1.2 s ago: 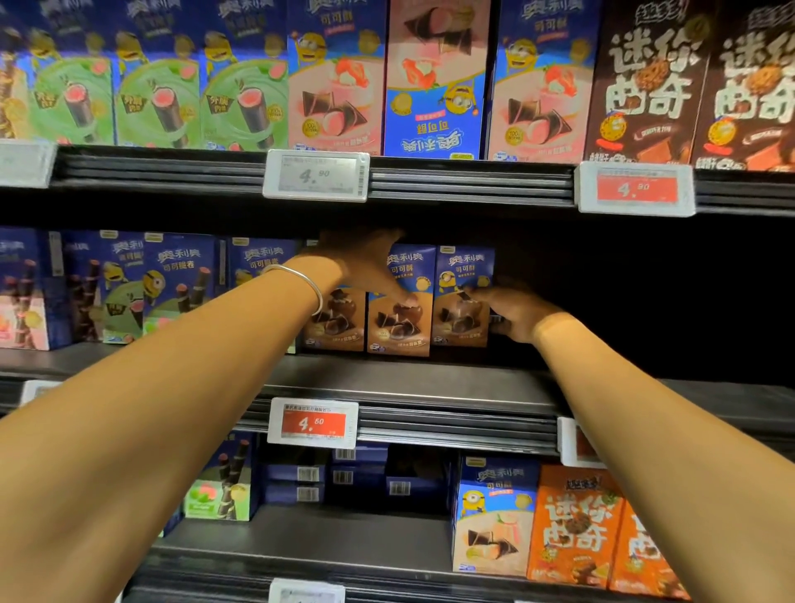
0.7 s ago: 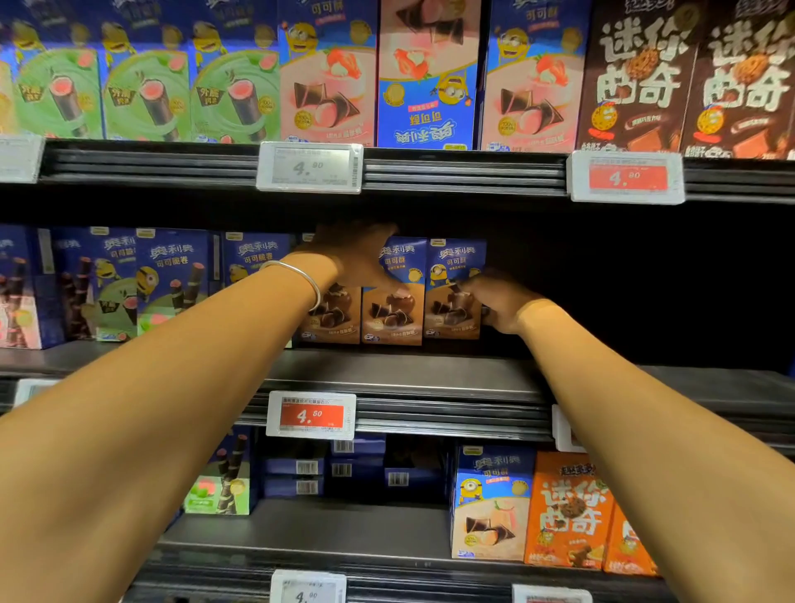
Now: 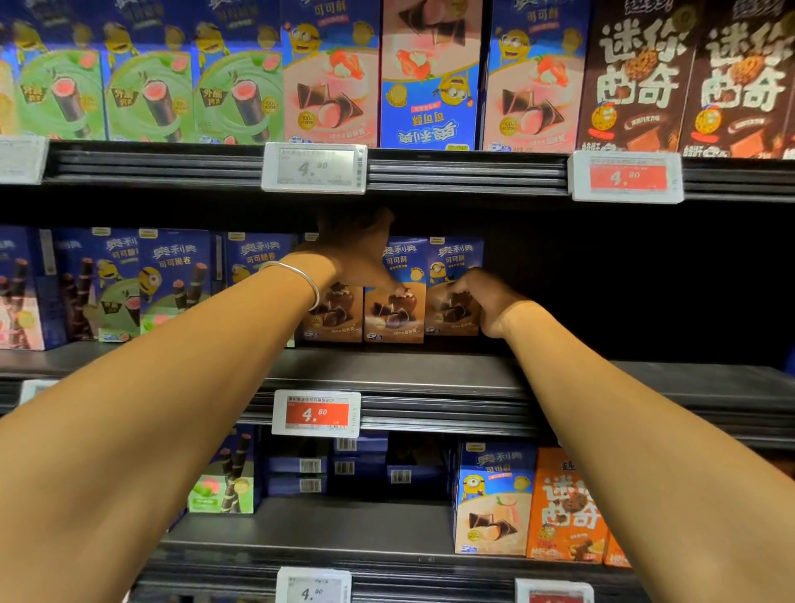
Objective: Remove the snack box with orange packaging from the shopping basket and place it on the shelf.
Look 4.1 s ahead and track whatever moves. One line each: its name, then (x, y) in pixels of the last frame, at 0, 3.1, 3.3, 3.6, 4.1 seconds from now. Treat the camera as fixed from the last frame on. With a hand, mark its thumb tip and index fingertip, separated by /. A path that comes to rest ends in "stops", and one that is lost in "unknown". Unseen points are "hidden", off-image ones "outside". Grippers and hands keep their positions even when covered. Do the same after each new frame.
right hand: (449, 290)/(442, 289) outside outside outside outside

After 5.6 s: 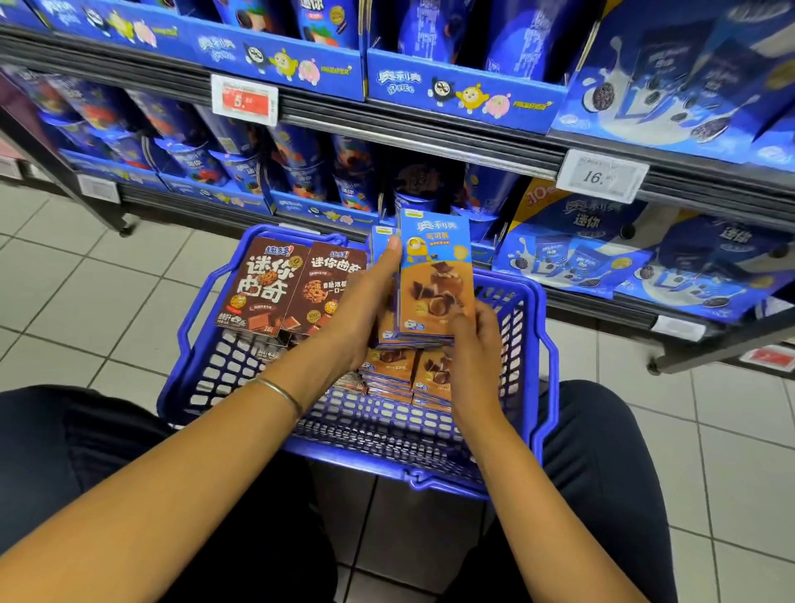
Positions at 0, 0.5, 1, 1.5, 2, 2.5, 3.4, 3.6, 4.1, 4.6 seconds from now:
orange and blue snack box: (388, 305) (400, 331) (399, 337) (389, 318) (396, 339) hidden hidden hidden hidden hidden
orange and blue snack box: (435, 276) (399, 256) (397, 262) (379, 245) (398, 272) hidden hidden hidden hidden hidden
orange and blue snack box: hidden (390, 356) (387, 360) (474, 298) (467, 254) (439, 260) (419, 276) (409, 269) (407, 252) (376, 257)
orange and blue snack box: hidden hidden hidden (442, 373) (442, 373) (442, 373) (429, 375) (455, 337) (520, 247) (427, 235)
left hand: (403, 240)/(427, 269) (390, 248)/(414, 263) (390, 255)/(413, 272) (374, 238)/(392, 249) (403, 256)/(371, 269) (400, 240)/(414, 269) (419, 277)/(411, 283) (408, 272)/(424, 287) (403, 251)/(406, 263) (379, 226)/(426, 274)
right hand: (451, 309)/(448, 301) (420, 352)/(416, 368) (386, 358)/(409, 364) (490, 340)/(484, 330) (500, 287)/(478, 276) (461, 296)/(441, 283) (440, 359)/(468, 361) (453, 352)/(469, 345) (549, 267)/(541, 243) (454, 241)/(424, 240)

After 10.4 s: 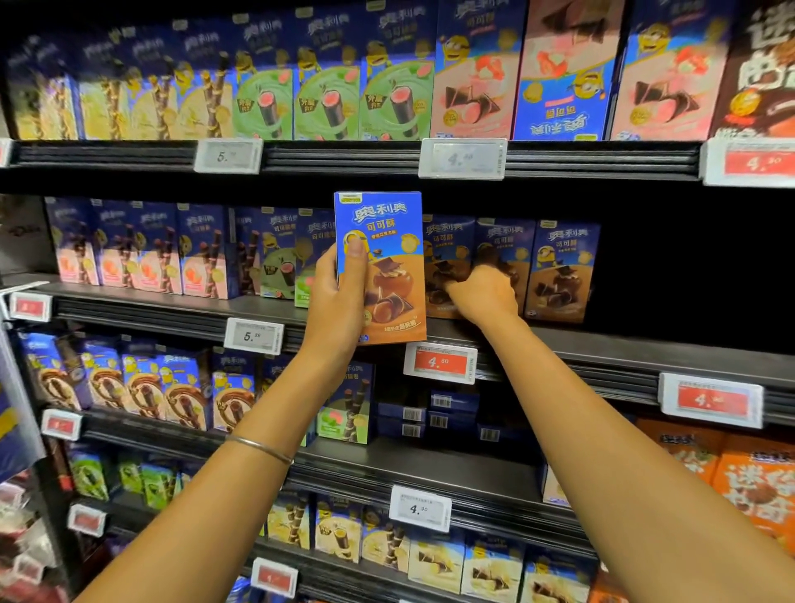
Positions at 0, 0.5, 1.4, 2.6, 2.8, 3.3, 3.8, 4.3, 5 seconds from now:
orange and blue snack box: hidden (380, 237) (405, 267) (555, 258) (588, 266) (567, 276) (565, 275) (567, 275) (572, 274)
orange and blue snack box: (383, 266) (429, 271) (519, 273) (505, 271) stops
orange and blue snack box: (448, 266) (454, 266) (467, 266) (467, 266) (462, 261) (452, 251) (453, 256) (450, 258) (444, 267)
left hand: (355, 237)/(369, 248) (397, 237)/(398, 238) (376, 251)/(375, 251) (530, 245)/(508, 250) (513, 258)/(475, 199) (486, 283)/(403, 228) (481, 284)/(408, 227) (472, 289)/(414, 246) (399, 234)/(401, 245)
right hand: (443, 280)/(463, 287) (428, 275)/(447, 260) (524, 281)/(548, 281) (572, 274)/(586, 256) (603, 280)/(622, 264) (574, 298)/(585, 286) (566, 299)/(568, 290) (562, 291)/(570, 282) (597, 271)/(611, 267)

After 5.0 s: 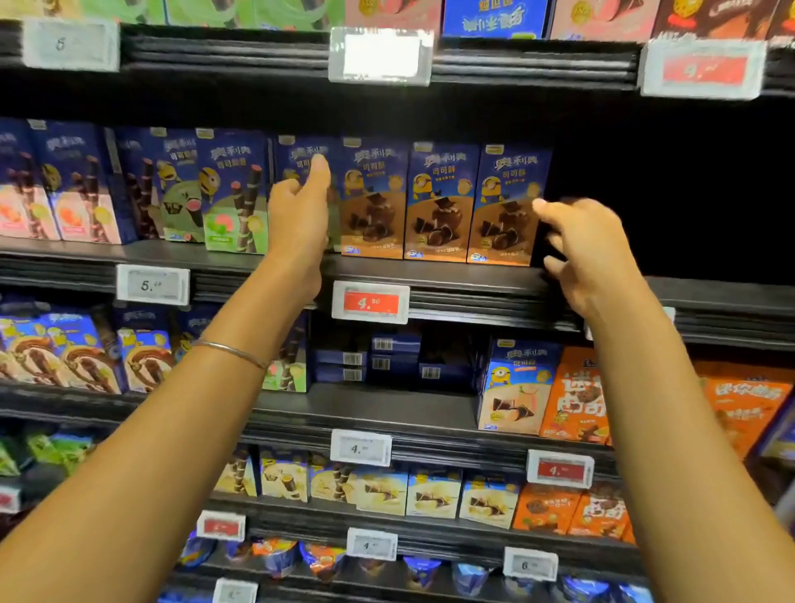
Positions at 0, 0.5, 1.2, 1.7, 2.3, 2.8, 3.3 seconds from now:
left hand: (315, 158)/(323, 174) outside outside outside outside outside outside
right hand: (532, 201)/(546, 197) outside/(431, 597) outside outside outside outside outside

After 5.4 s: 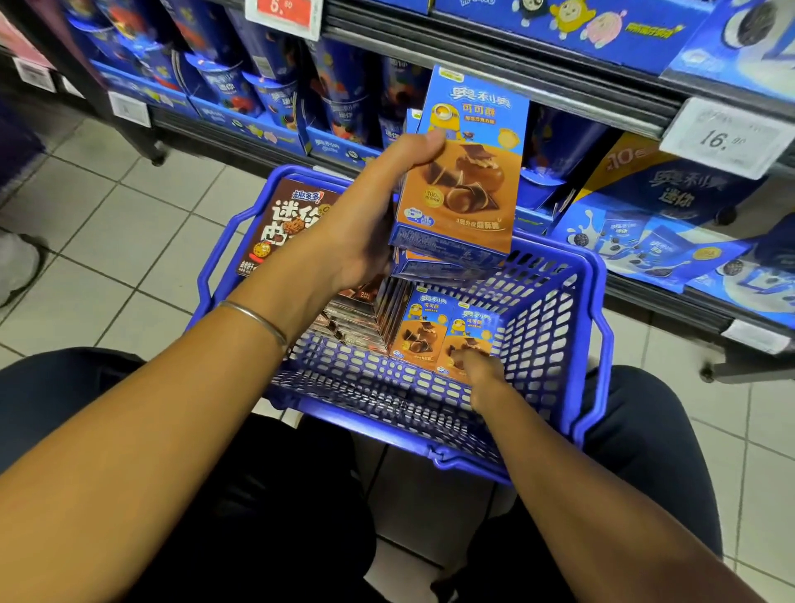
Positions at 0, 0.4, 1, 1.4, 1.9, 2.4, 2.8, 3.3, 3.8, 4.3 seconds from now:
orange and blue snack box: hidden hidden (428, 272) (441, 273) (438, 269) (295, 63) hidden hidden hidden hidden
orange and blue snack box: hidden hidden (475, 171) (487, 172) (483, 173) (406, 36) hidden hidden hidden hidden
orange and blue snack box: hidden hidden (429, 327) (420, 327) (432, 329) (549, 237) hidden hidden hidden hidden
orange and blue snack box: (422, 328) (422, 328) (424, 344) (426, 355) (427, 368) (505, 357) hidden hidden hidden hidden

